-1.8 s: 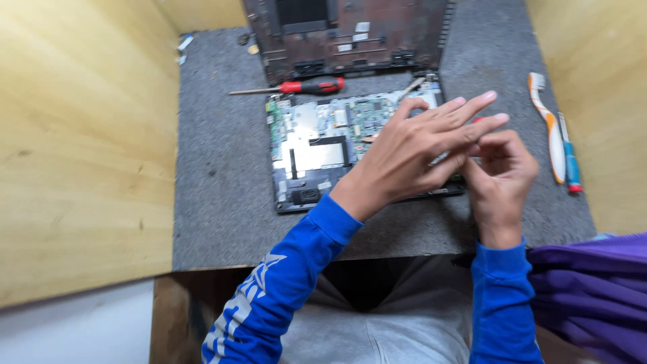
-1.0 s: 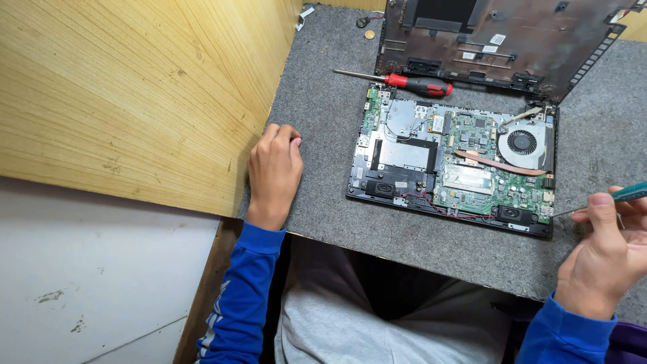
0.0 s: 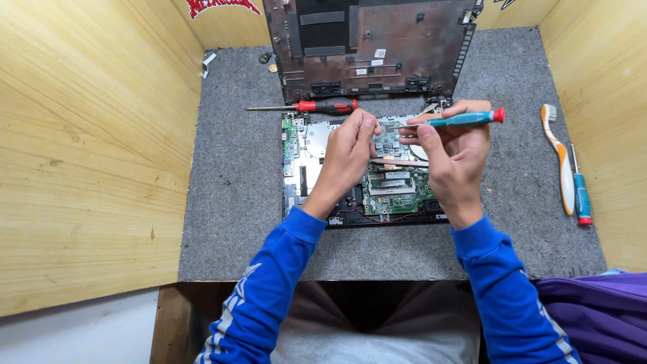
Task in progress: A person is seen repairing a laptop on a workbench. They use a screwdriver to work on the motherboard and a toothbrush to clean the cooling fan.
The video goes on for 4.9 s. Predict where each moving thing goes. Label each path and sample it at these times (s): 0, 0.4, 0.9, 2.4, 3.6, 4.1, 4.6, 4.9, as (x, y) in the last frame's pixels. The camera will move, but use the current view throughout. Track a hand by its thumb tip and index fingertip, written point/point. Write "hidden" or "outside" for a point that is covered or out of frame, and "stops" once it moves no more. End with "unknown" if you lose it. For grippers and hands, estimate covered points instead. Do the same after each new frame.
teal precision screwdriver with red cap: (453, 120) (442, 129) (434, 138) (489, 149) (496, 150) (515, 137) (509, 138) (502, 134)
left hand: (368, 116)/(379, 134) (379, 120)/(388, 139) (376, 122)/(384, 140) (423, 157)/(429, 153) (426, 164)/(432, 142) (422, 171)/(424, 168) (423, 168)/(424, 166) (481, 141)/(488, 131)
right hand: (422, 121)/(441, 115) (413, 127)/(433, 124) (404, 134)/(421, 134) (458, 146)/(479, 144) (465, 147)/(486, 145) (491, 140)/(508, 134) (483, 143)/(497, 139) (480, 141)/(493, 139)

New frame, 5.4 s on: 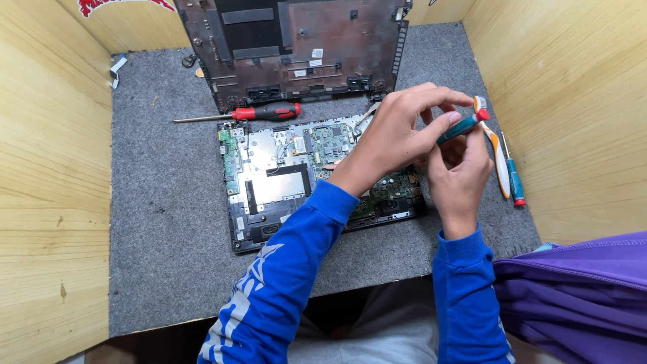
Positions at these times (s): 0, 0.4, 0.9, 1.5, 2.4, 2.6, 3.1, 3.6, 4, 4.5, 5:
teal precision screwdriver with red cap: (455, 130) (484, 132) (488, 133) (491, 134) (485, 137) (484, 137) (463, 136) (453, 136) (447, 129) (437, 129) (447, 130)
left hand: (455, 113)/(472, 100) (419, 151)/(430, 143) (423, 145)/(424, 149) (418, 140)/(417, 145) (421, 139)/(422, 143) (416, 138)/(424, 133) (406, 129)/(416, 127) (431, 138)/(437, 132) (449, 139)/(455, 124) (460, 135)/(470, 111) (451, 124)/(467, 102)
right hand: (432, 132)/(444, 128) (464, 126)/(477, 123) (467, 126)/(481, 123) (468, 127)/(483, 123) (457, 130)/(472, 131) (459, 130)/(473, 131) (437, 139)/(446, 135) (432, 139)/(436, 138) (430, 139)/(429, 135) (414, 138)/(427, 134) (422, 139)/(433, 138)

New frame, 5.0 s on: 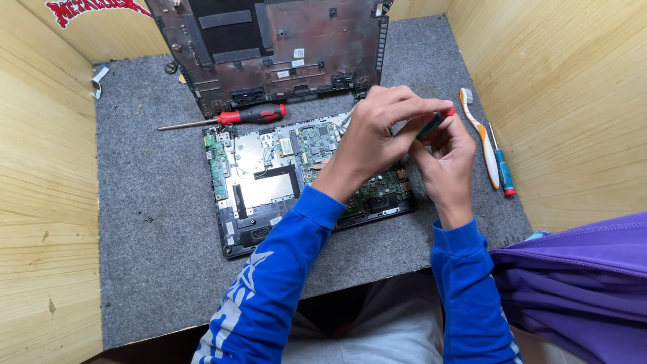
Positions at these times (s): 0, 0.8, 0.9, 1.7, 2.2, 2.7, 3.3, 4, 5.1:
teal precision screwdriver with red cap: (431, 125) (428, 122) (422, 124) (425, 123) (424, 119) (448, 118) (395, 98) (344, 129) (367, 105)
left hand: (433, 120)/(447, 97) (416, 114)/(452, 109) (409, 112)/(444, 107) (398, 118)/(448, 108) (385, 125)/(418, 91) (130, 216)/(126, 214) (246, 147)/(254, 157) (291, 126)/(305, 144) (289, 135)/(292, 134)
right hand: (407, 136)/(419, 135) (407, 132)/(418, 115) (406, 136)/(417, 123) (401, 132)/(419, 131) (403, 127)/(425, 134) (426, 121)/(445, 121) (373, 100)/(387, 91) (320, 130)/(340, 123) (349, 110)/(363, 100)

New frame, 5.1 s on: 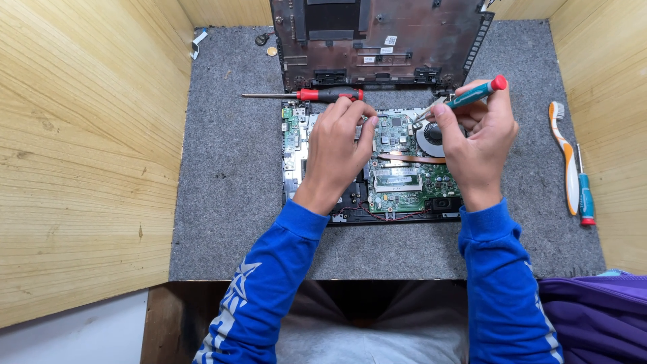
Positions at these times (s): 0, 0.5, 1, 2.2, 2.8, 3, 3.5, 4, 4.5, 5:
teal precision screwdriver with red cap: (463, 99) (446, 94) (446, 95) (443, 85) (433, 78) (432, 76) (425, 79) (433, 76) (430, 82) (448, 80)
left hand: (371, 118)/(374, 117) (368, 132)/(369, 126) (369, 133)/(370, 129) (382, 127)/(384, 122) (415, 104)/(409, 106) (409, 105)/(408, 106) (411, 107)/(413, 110) (415, 106)/(410, 109) (409, 107)/(411, 112) (407, 110)/(415, 104)
right hand: (441, 101)/(459, 92) (431, 97)/(445, 87) (431, 98)/(444, 87) (418, 94)/(428, 91) (407, 88)/(426, 95) (412, 89)/(418, 59) (411, 90)/(416, 68) (411, 89)/(435, 78) (404, 96)/(417, 77) (420, 84)/(431, 81)

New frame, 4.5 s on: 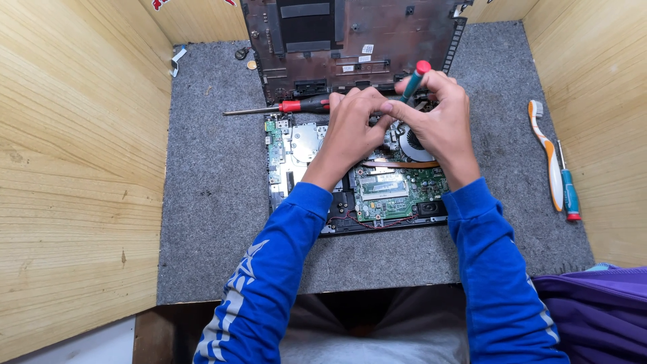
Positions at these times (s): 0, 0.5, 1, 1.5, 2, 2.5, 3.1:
teal precision screwdriver with red cap: (409, 89) (427, 86) (455, 85) (425, 96) (418, 93) (385, 95) (383, 115)
left hand: (391, 114)/(394, 119) (390, 117)/(397, 110) (203, 207)/(193, 190) (199, 199)/(197, 202) (266, 122)/(276, 128) (323, 104)/(324, 113) (327, 106)/(339, 105)
right hand: (385, 104)/(397, 84) (400, 91)/(411, 88) (431, 74)/(442, 70) (410, 97)/(416, 91) (392, 97)/(402, 87) (359, 101)/(371, 89) (355, 113)/(372, 107)

